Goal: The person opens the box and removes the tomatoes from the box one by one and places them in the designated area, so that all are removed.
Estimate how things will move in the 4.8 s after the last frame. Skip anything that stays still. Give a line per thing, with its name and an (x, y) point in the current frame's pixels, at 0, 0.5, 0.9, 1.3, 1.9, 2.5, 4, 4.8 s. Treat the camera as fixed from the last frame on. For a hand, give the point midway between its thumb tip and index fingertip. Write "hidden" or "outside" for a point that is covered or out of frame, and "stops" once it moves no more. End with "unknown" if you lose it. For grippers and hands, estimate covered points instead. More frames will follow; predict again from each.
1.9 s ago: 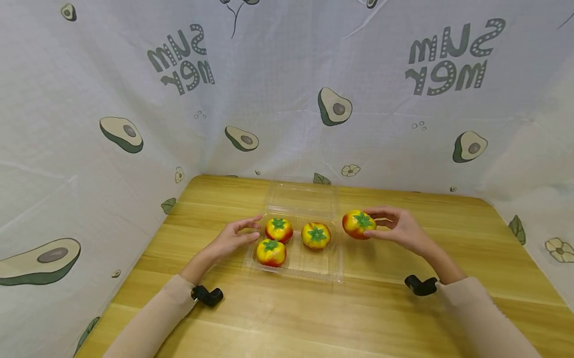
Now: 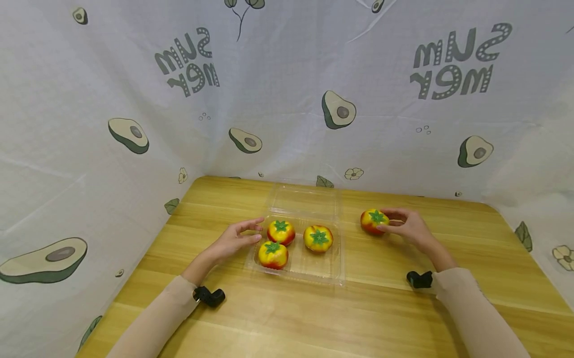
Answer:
right hand: (392, 219) (392, 220) (392, 220) (393, 221) (397, 219) (393, 215) (351, 226) (333, 236)

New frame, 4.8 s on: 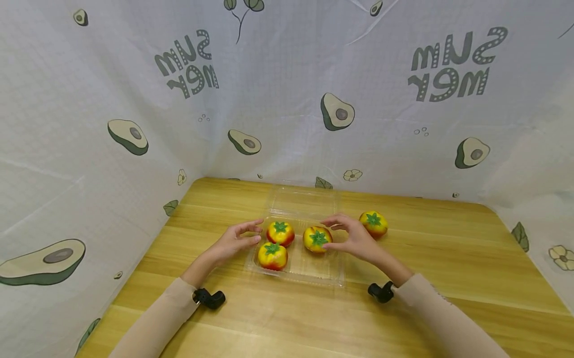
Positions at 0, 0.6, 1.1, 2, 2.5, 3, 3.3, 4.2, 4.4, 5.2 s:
red and yellow tomato: (317, 240) (317, 240) (317, 239) (315, 240) (315, 240) (315, 238) (318, 235) (333, 226) (336, 225) (347, 223)
right hand: (332, 237) (329, 240) (328, 241) (327, 242) (328, 242) (329, 241) (332, 238) (348, 229) (352, 228) (363, 225)

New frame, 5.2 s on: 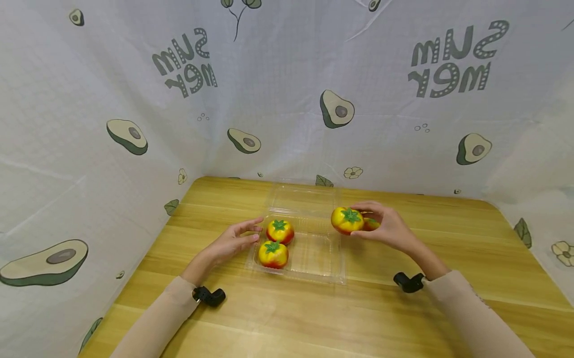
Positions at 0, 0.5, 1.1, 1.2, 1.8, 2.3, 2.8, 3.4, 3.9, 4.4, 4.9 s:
red and yellow tomato: (347, 221) (357, 216) (369, 212) (370, 211) (382, 211) (391, 212) (398, 212) (406, 218) (408, 221) stops
right hand: (363, 223) (373, 218) (385, 214) (386, 214) (399, 213) (408, 213) (416, 213) (424, 218) (426, 222) stops

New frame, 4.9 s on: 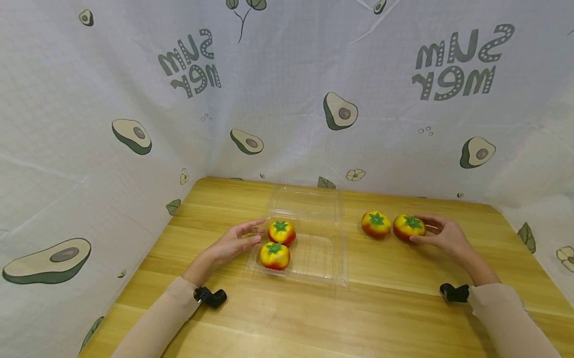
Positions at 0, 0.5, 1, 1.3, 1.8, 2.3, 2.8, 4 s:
right hand: (427, 228) (426, 227) (426, 227) (428, 226) (430, 224) (435, 217) (422, 216) (375, 228)

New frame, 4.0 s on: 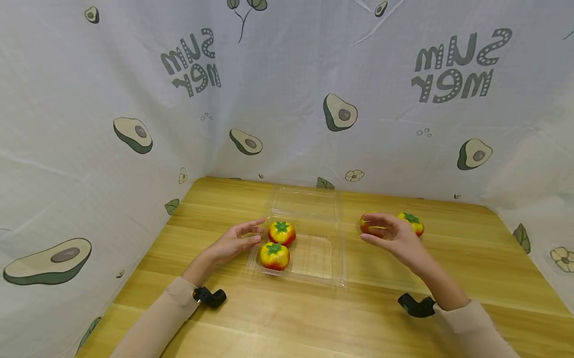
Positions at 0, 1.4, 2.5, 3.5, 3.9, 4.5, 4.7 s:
right hand: (375, 229) (323, 240) (292, 248) (284, 253) stops

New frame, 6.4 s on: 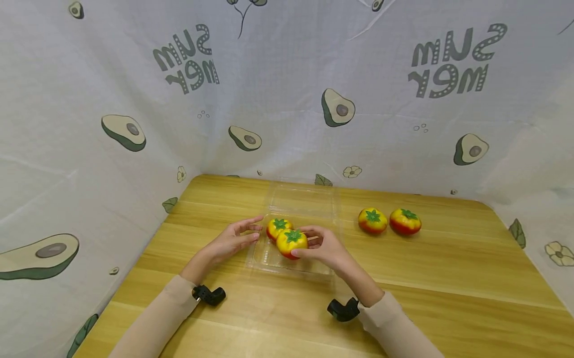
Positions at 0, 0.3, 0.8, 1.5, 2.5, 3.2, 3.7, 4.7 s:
red and yellow tomato: (291, 244) (299, 241) (307, 239) (326, 233) (345, 228) (354, 229) (362, 230) (380, 233)
right hand: (306, 242) (313, 240) (322, 238) (343, 231) (362, 226) (372, 226) (381, 228) (399, 233)

